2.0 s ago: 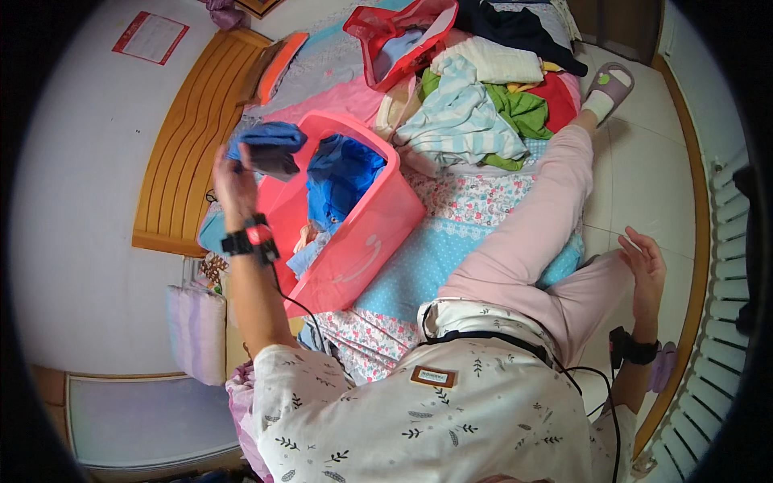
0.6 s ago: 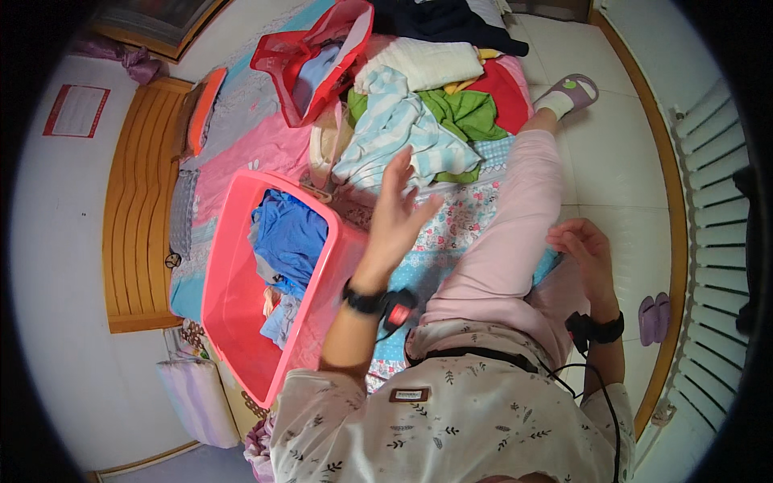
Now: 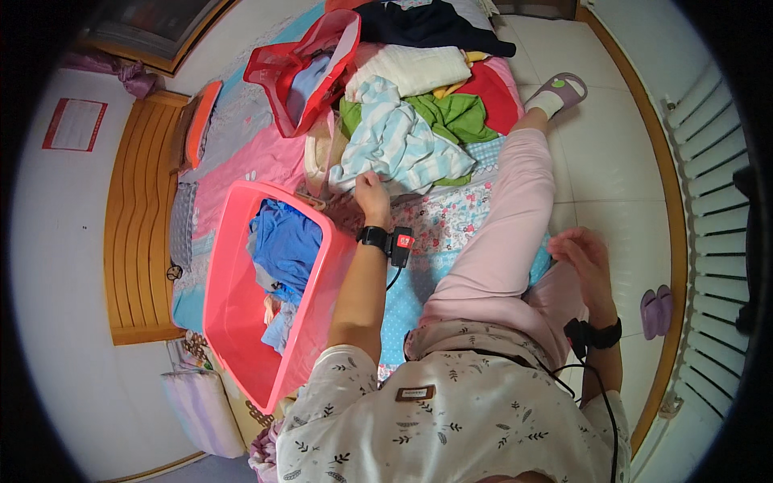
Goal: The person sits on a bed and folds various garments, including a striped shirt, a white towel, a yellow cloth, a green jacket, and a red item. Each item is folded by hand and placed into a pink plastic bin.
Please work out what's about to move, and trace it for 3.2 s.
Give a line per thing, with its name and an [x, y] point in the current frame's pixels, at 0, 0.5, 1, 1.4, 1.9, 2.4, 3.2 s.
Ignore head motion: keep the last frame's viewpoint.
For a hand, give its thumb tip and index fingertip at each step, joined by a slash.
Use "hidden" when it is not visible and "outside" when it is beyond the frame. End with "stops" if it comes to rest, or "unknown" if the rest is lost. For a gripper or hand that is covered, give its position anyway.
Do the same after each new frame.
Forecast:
blue and white striped cloth: [399, 142] [401, 149] [505, 237] [536, 253] [509, 239] [537, 252] [515, 243]
left hand: [376, 172]/[374, 173] [375, 170]/[374, 167] [491, 269]/[498, 251] [466, 260]/[456, 209] [380, 178]/[388, 169] [355, 165]/[353, 157] [410, 234]/[411, 225]
right hand: [568, 241]/[562, 239] [563, 248]/[557, 243] [547, 279]/[552, 235] [635, 258]/[642, 236] [711, 300]/[707, 281] [725, 341]/[725, 323] [683, 287]/[687, 262]

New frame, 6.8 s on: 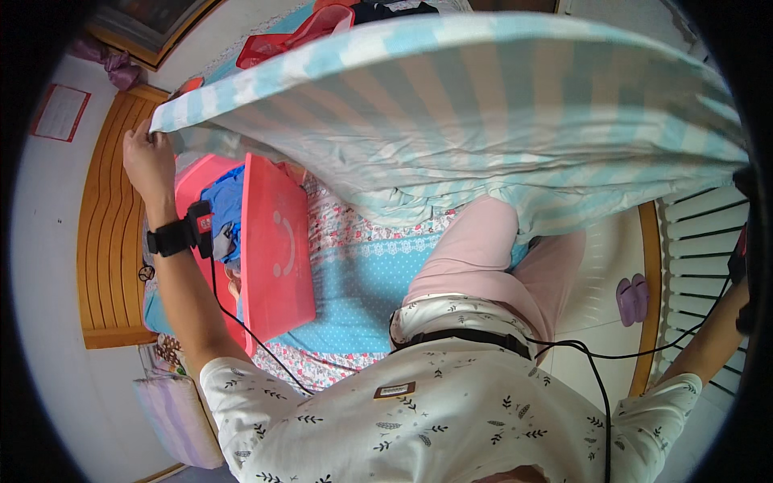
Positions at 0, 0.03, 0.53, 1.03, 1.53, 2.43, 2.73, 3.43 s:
blue and white striped cloth: [465, 127] [465, 131] [488, 226] [470, 211] [475, 213] [486, 205] [478, 197] [487, 188]
left hand: [157, 123]/[153, 116] [156, 124]/[152, 119] [288, 125]/[282, 74] [437, 262]/[466, 242] [470, 248]/[459, 213] [469, 226]/[462, 213] [468, 232]/[466, 204] [480, 218]/[470, 186]

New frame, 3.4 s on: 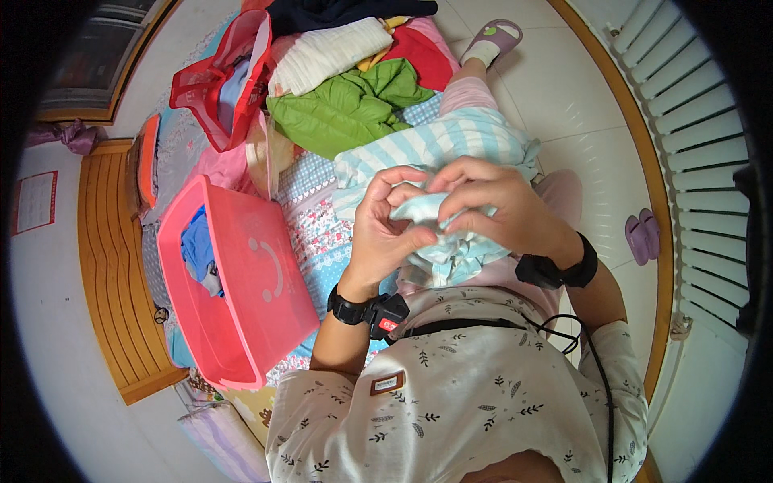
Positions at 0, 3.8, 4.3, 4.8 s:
blue and white striped cloth: [435, 175] hidden hidden [335, 373]

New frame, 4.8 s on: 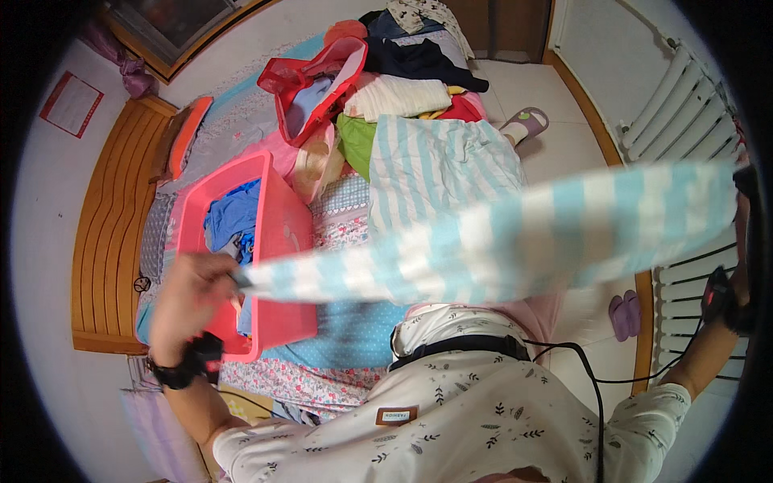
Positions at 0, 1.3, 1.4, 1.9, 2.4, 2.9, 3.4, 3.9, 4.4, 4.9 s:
blue and white striped cloth: [465, 223] [475, 172] [477, 175] [472, 172] [457, 193] [458, 189] [482, 255] [482, 261] [486, 257] [489, 255]
left hand: [216, 284]/[226, 279] [439, 243]/[451, 246] [421, 264]/[434, 266] [403, 226]/[415, 234] [402, 168]/[405, 170] [437, 182]/[439, 181] [486, 267]/[480, 249] [475, 230]/[468, 222] [471, 231]/[472, 223] [474, 227]/[476, 220]
right hand: [738, 183]/[732, 174] [536, 291]/[521, 270] [557, 306]/[537, 284] [546, 295]/[517, 268] [498, 179]/[516, 173] [489, 204]/[489, 187] [520, 286]/[514, 275] [502, 226]/[508, 231] [504, 225]/[497, 214] [503, 225]/[501, 214]

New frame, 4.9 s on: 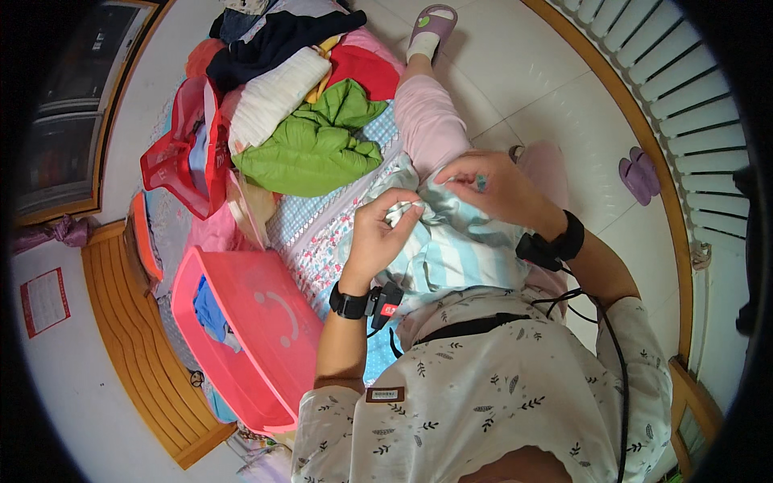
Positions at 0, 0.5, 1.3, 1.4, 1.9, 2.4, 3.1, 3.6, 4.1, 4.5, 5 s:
blue and white striped cloth: [449, 235] [416, 251] [402, 241] [398, 240] [344, 312] [406, 244] [409, 254] [411, 256] [401, 266] [415, 195] [443, 175]
left hand: [418, 209]/[417, 200] [406, 290]/[392, 272] [162, 246]/[150, 231] [134, 255]/[126, 246] [89, 317]/[88, 300] [370, 181]/[333, 154] [367, 197]/[345, 175] [367, 207]/[324, 182] [380, 215]/[334, 190] [416, 230]/[410, 215] [357, 220]/[347, 207]
right hand: [449, 193]/[441, 180] [469, 276]/[452, 270] [711, 96]/[694, 52] unknown

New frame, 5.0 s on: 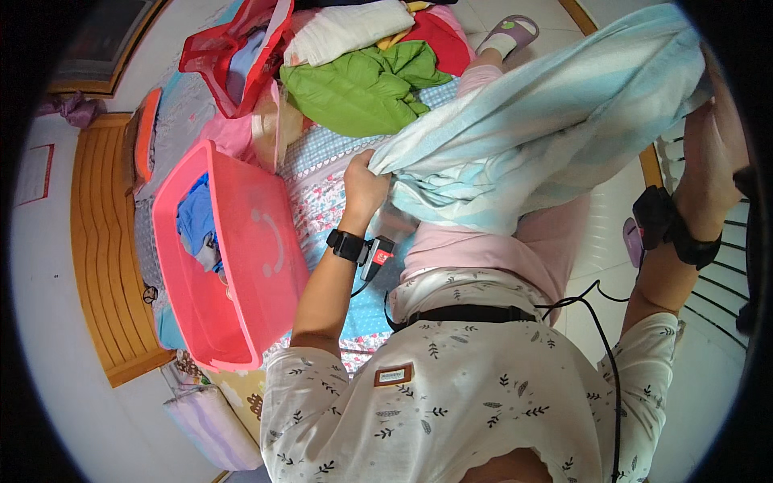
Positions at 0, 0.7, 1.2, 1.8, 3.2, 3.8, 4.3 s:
left hand: [389, 170]/[383, 155] [374, 200]/[368, 179] [377, 208]/[387, 204] [404, 207]/[402, 213] [409, 204]/[408, 199] [423, 198]/[416, 182] [422, 194]/[415, 180]

